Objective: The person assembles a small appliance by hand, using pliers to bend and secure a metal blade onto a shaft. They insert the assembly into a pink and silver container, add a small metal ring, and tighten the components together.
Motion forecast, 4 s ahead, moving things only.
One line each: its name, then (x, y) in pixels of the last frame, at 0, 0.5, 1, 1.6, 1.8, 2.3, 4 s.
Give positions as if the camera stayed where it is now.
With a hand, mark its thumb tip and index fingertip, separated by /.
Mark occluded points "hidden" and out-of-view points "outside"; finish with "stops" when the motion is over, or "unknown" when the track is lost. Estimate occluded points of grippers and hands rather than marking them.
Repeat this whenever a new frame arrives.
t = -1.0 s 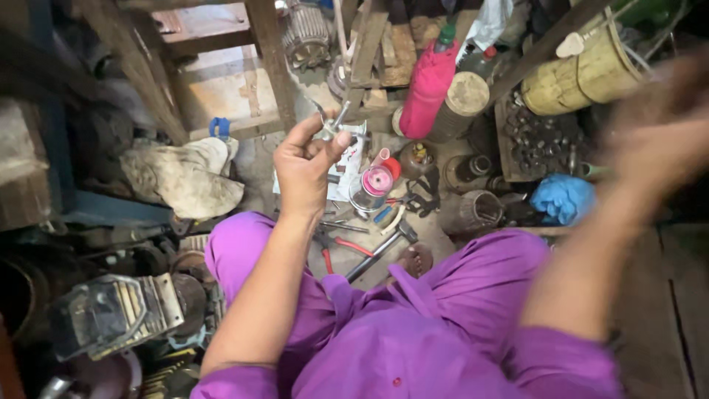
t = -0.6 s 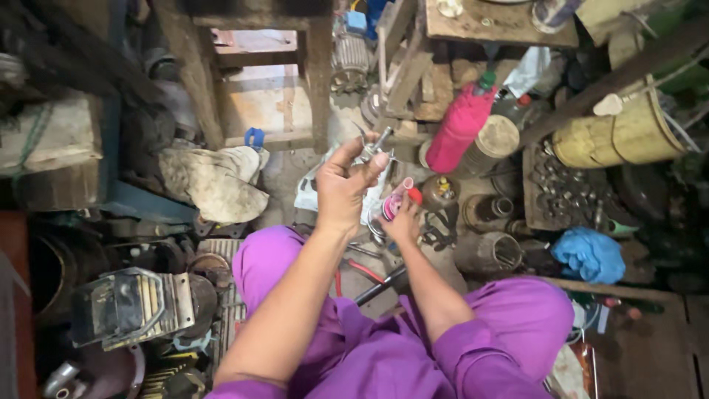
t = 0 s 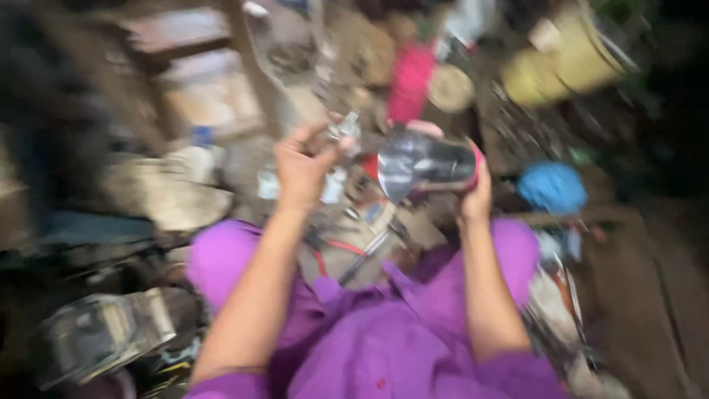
metal blade and shaft assembly: (343, 130) (453, 221) hidden hidden hidden hidden (347, 132)
pink and silver mixer jar with handle: (427, 165) (444, 219) (416, 232) (429, 267) (410, 259) (394, 247) (316, 133)
left hand: (349, 144)/(339, 117) (437, 240)/(442, 215) (426, 222)/(422, 220) (434, 265)/(447, 248) (435, 267)/(448, 244) (416, 259)/(423, 227) (343, 132)/(320, 97)
right hand: (472, 163)/(469, 143) (447, 203)/(438, 186) (452, 202)/(438, 185) (501, 288)/(494, 306) (493, 279)/(481, 252) (493, 245)/(517, 202) outside

